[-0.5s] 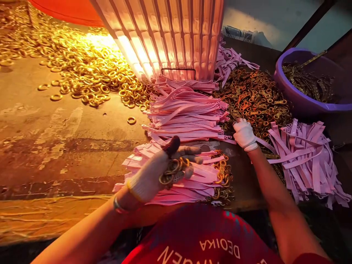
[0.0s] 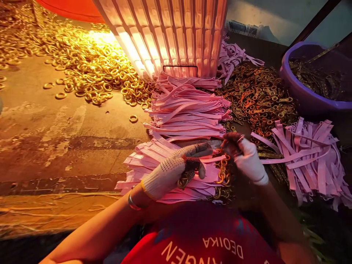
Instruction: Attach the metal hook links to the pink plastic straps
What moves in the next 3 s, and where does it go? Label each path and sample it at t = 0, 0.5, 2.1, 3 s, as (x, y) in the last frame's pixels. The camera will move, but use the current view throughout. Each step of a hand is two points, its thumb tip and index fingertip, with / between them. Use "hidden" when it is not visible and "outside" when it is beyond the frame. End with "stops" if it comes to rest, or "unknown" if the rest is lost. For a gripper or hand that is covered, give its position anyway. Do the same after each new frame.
bunch of brass rings: (186, 177) (193, 184) hidden hidden
pink plastic strap: (201, 161) (192, 167) (190, 165) hidden
metal hook link: (225, 142) (219, 157) (210, 160) (222, 154)
left hand: (207, 162)/(212, 150) (216, 164)/(218, 160) (209, 163)/(203, 171) unknown
right hand: (228, 144)/(223, 136) (212, 171)/(211, 154) (215, 169)/(208, 158) (223, 164)/(216, 158)

